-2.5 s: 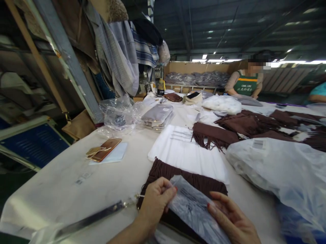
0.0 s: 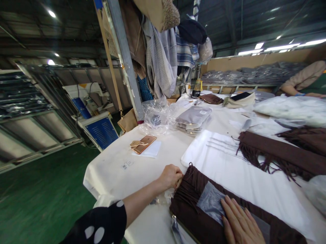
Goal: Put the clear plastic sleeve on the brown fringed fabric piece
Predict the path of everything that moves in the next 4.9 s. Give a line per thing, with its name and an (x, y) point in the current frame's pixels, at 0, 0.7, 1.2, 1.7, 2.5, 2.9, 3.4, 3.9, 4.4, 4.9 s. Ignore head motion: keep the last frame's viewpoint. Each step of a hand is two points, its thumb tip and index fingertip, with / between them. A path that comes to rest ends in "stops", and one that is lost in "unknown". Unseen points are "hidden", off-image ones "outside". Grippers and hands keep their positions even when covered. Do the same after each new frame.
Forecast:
clear plastic sleeve: (227, 213) (225, 212) (224, 211) (222, 208) (227, 208) (221, 210) (227, 208) stops
plastic-wrapped dark strap: (162, 199) (162, 199) (162, 199) (138, 194) (175, 199) hidden hidden hidden hidden hidden
white translucent packing bag: (239, 173) (239, 173) (239, 173) (239, 173) (239, 173) (239, 173) (239, 173) (225, 156) (226, 158) (227, 161)
left hand: (183, 174)/(181, 178) (198, 173)/(195, 181) (141, 199)/(148, 219) (143, 181)/(142, 200) (210, 214)/(220, 200) (214, 183)/(218, 177) (212, 175)/(217, 174) (214, 181)/(217, 169) (210, 165)/(213, 168) (226, 178)/(223, 172)

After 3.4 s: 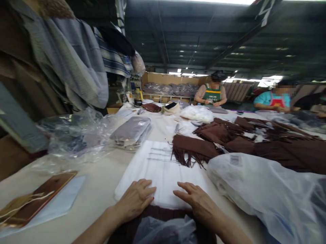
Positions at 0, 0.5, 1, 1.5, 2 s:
left hand: (150, 197)/(156, 191) (153, 201)/(155, 185) (148, 184)/(152, 185) (162, 192)/(160, 186) (149, 183)/(153, 186)
right hand: (191, 198)/(173, 193) (173, 199)/(168, 186) (184, 188)/(175, 185) (180, 186)/(183, 189) (177, 187)/(185, 194)

